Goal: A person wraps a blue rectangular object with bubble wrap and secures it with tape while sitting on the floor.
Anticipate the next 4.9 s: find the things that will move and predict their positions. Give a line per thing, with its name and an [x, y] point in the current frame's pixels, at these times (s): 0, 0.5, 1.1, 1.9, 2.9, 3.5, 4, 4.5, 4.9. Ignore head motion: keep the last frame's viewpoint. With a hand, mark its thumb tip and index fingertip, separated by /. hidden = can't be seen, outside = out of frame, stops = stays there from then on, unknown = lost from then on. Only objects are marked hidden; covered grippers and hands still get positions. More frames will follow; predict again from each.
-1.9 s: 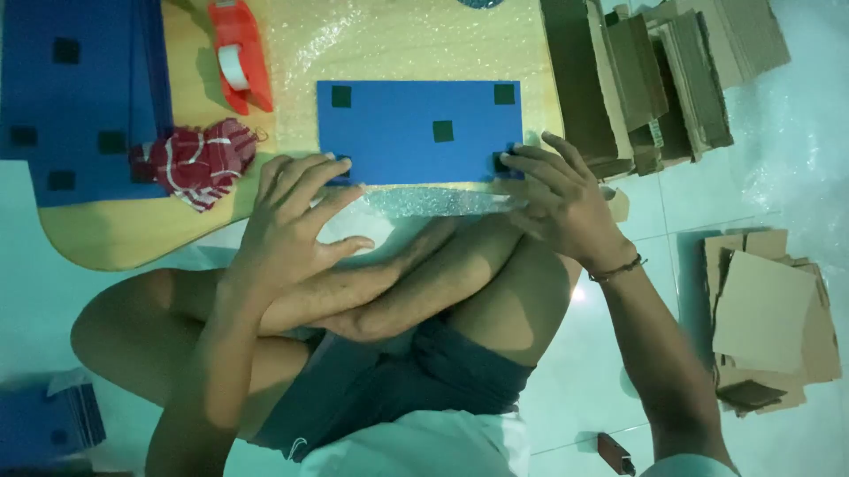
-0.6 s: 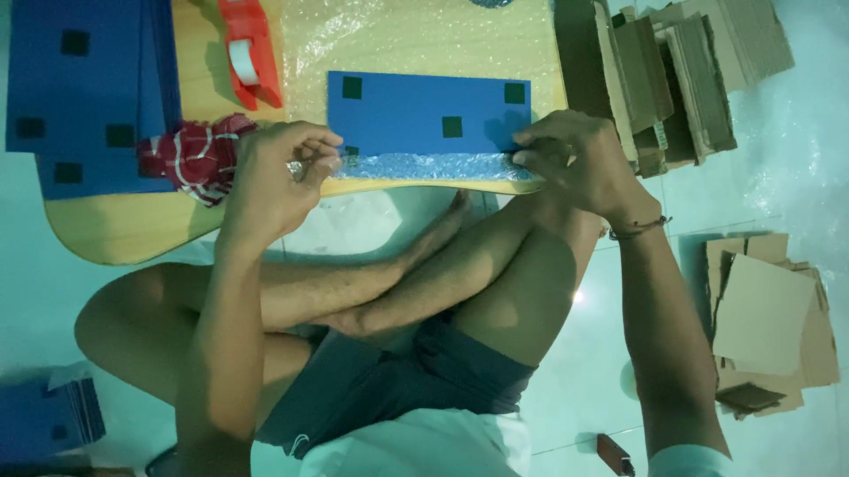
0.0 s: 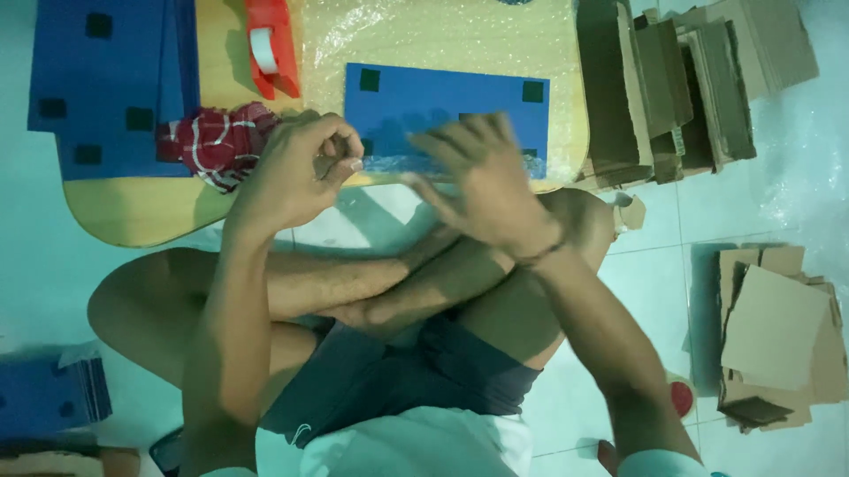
clear bubble wrap sheet: [438, 46] [441, 49] [443, 52] [452, 58] [448, 60] [453, 68] stops
piece of clear tape: [340, 164] [347, 167] [352, 161] [363, 165] [350, 169] [348, 166] [359, 176] stops
left hand: [351, 160]/[357, 154] [361, 170]/[361, 163] [363, 168]/[364, 159] [364, 174]/[369, 163] [360, 182]/[370, 160] [364, 179]/[354, 163] [369, 194]/[354, 170] [369, 184]/[364, 168] [366, 181]/[363, 165]
right hand: [408, 175]/[409, 141] [373, 156]/[379, 159] [380, 160]/[382, 157] [390, 158]/[388, 157] [380, 182]/[380, 147] [378, 176]/[383, 170] [390, 167]/[385, 168] [384, 165]/[388, 168] [383, 165]/[386, 161]

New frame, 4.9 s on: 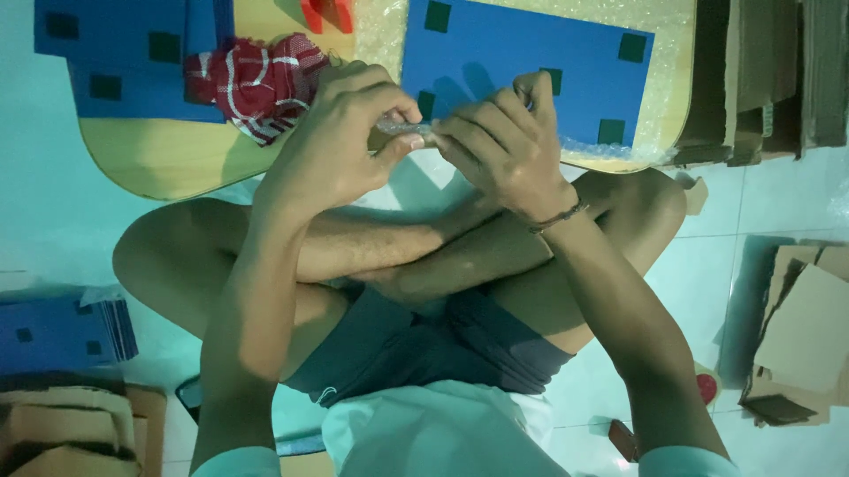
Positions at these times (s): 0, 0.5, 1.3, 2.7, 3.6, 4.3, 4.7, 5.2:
clear bubble wrap sheet: [531, 13] [531, 13] [531, 13] [531, 13] [531, 13] [545, 5] stops
piece of clear tape: [405, 129] [411, 132] [421, 136] [415, 128] [422, 120] [416, 119] [419, 123] [415, 127]
left hand: [412, 141]/[412, 121] [413, 143]/[429, 106] [408, 122]/[417, 126] [402, 101]/[404, 96] [414, 97]/[412, 98] [399, 110]/[399, 108] [408, 123]/[408, 119] [398, 134]/[406, 128]

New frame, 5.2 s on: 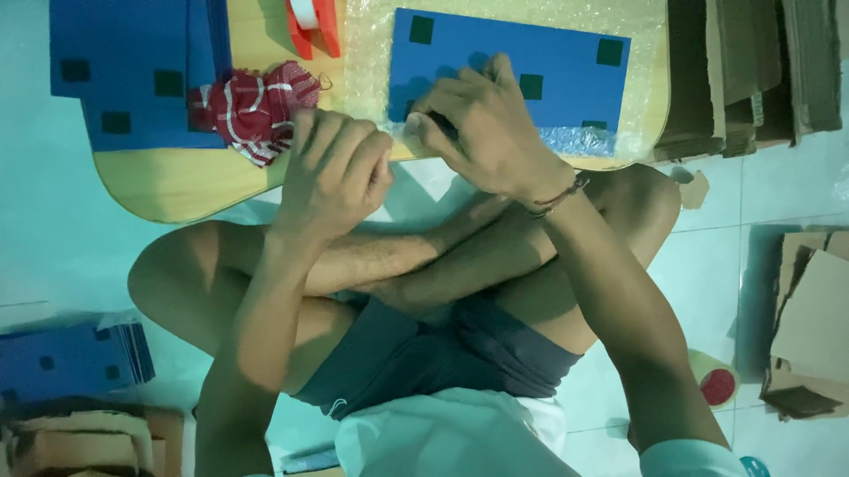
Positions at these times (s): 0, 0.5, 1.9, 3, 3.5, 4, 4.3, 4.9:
blue rectangular board with black squares: [508, 82] [506, 79] [488, 76] [491, 74] [491, 74] [491, 74] [491, 74] [500, 73]
clear bubble wrap sheet: [511, 16] [506, 10] [482, 9] [485, 13] [485, 13] [485, 13] [485, 13] [503, 17]
piece of clear tape: [395, 135] [397, 129] [386, 117] [406, 123] [401, 131] [392, 126] [377, 110] [409, 103]
left hand: [380, 143]/[386, 136] [389, 128]/[389, 133] [375, 118]/[386, 119] [390, 114]/[391, 115] [389, 118]/[391, 127] [391, 122]/[397, 88] [400, 136]/[388, 86] [403, 97]/[399, 98]
right hand: [421, 120]/[421, 118] [411, 130]/[390, 92] [390, 119]/[394, 91] [435, 120]/[411, 120] [419, 131]/[407, 132] [429, 140]/[413, 131] [412, 105]/[405, 83] [415, 126]/[431, 50]

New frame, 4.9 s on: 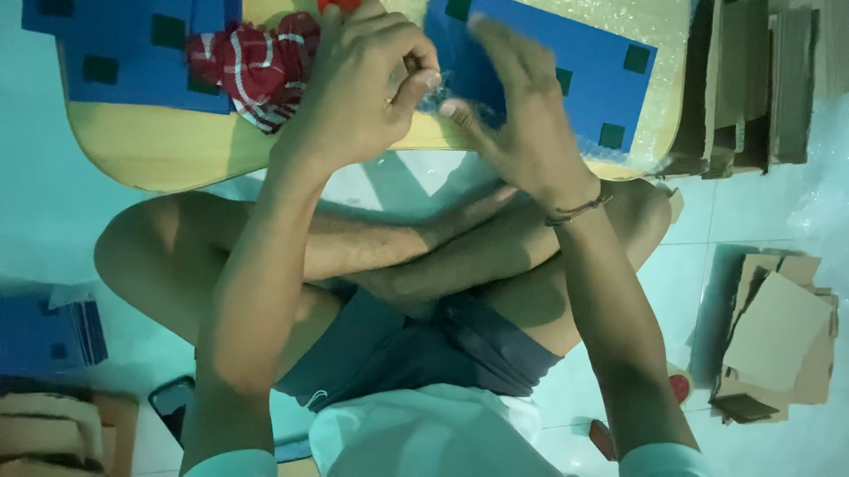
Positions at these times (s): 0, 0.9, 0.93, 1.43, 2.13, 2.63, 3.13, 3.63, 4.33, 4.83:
clear bubble wrap sheet: [550, 11] [564, 24] [564, 25] [564, 43] [561, 51] [565, 55] [560, 49] [556, 38] [557, 46] [558, 23]
piece of clear tape: [435, 86] [440, 88] [440, 88] [438, 90] [441, 97] [437, 93] [407, 167] [387, 219] hidden hidden
left hand: [428, 79]/[427, 79] [431, 90]/[459, 73] [430, 95]/[456, 80] [415, 72]/[452, 80] [418, 79]/[437, 89] [415, 78]/[432, 91] [396, 20]/[390, 18] [371, 221]/[386, 195] [352, 189]/[352, 180] [397, 230]/[392, 205]
right hand: [438, 112]/[469, 33] [445, 98]/[465, 97] [445, 99]/[466, 98] [453, 102]/[469, 98] [446, 109]/[463, 100] [445, 109]/[466, 102] [453, 104]/[466, 101] [433, 108]/[459, 81] [428, 112]/[464, 77] [445, 101]/[467, 71]

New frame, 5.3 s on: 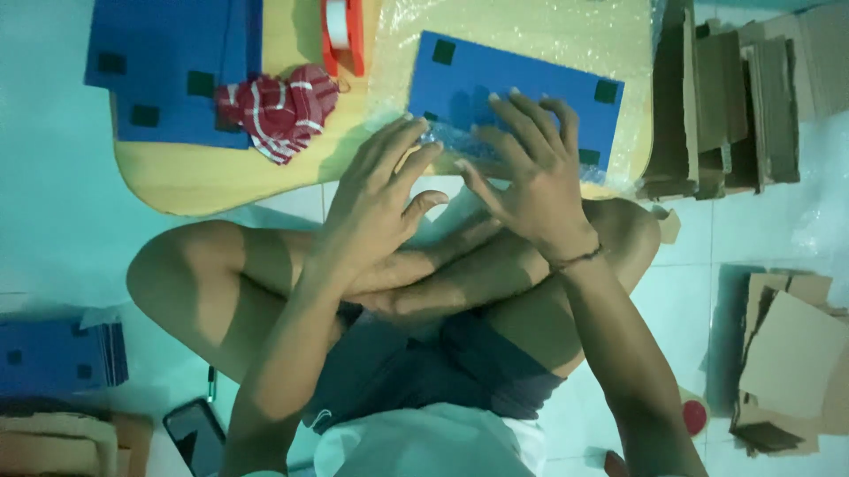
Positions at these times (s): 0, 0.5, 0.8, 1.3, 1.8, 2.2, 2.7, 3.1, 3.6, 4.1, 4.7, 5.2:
blue rectangular board with black squares: [513, 103] [519, 126] [509, 128] stops
clear bubble wrap sheet: [524, 37] [531, 58] [521, 81] stops
red tape dispenser: [342, 33] [355, 44] [367, 57] [437, 251] [424, 266] [414, 262] [416, 257] [425, 256] [321, 215] [280, 56] stops
piece of clear tape: hidden hidden hidden hidden hidden hidden [468, 261] [477, 255] [504, 248] [482, 243] [433, 227] [427, 185]
left hand: [446, 194]/[437, 146] [402, 80]/[345, 21] [375, 83]/outside [425, 265]/[456, 246] [418, 275]/[441, 253] [393, 270]/[411, 237] [395, 277]/[405, 231] [410, 273]/[409, 229] [314, 248]/[285, 197] [297, 81]/[279, 26] [438, 233]/[431, 220] [429, 202]/[419, 187]
right hand: [463, 161]/[479, 130] [485, 155]/[500, 121] [537, 162]/[546, 153] [449, 268]/[456, 246] [445, 268]/[444, 263] [471, 280]/[471, 276] [475, 264]/[477, 261] [481, 253]/[486, 260] [503, 253]/[504, 253] [481, 255]/[489, 239] [435, 246]/[442, 231] [474, 211]/[495, 185]

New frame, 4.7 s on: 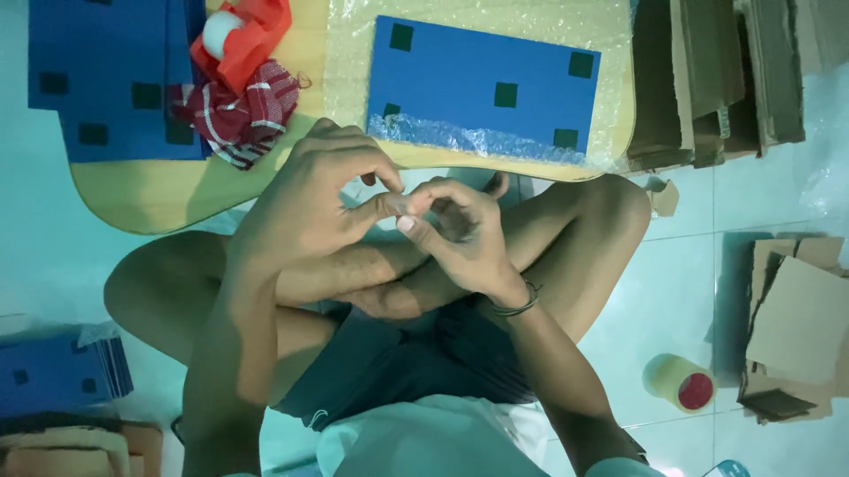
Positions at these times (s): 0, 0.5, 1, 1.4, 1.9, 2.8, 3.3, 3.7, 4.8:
blue rectangular board with black squares: [483, 89] [483, 89] [491, 93] [494, 91] [494, 89] [459, 91] [466, 96] [474, 116] [474, 116]
clear bubble wrap sheet: [486, 24] [486, 24] [493, 26] [499, 26] [497, 22] [458, 20] [465, 22] [472, 41] [472, 41]
red tape dispenser: [241, 37] [241, 37] [241, 37] [241, 37] [241, 37] [241, 37] [241, 37] [241, 37] [416, 257]
piece of clear tape: [399, 205] [380, 161] [408, 122] [412, 120] [408, 112] hidden hidden hidden hidden
left hand: [402, 211]/[391, 198] [386, 179]/[371, 164] [396, 116]/[396, 111] [401, 112]/[406, 96] [410, 91]/[404, 67] [423, 170]/[413, 142] [413, 185]/[411, 130] [405, 212]/[378, 153] [407, 278]/[402, 244]
right hand: [407, 225]/[412, 208] [441, 184]/[461, 153] [429, 124]/[450, 78] [433, 123]/[451, 79] [429, 124]/[449, 81] [495, 206]/[508, 174] [507, 201]/[525, 149] [537, 206]/[569, 163] [450, 263]/[444, 247]

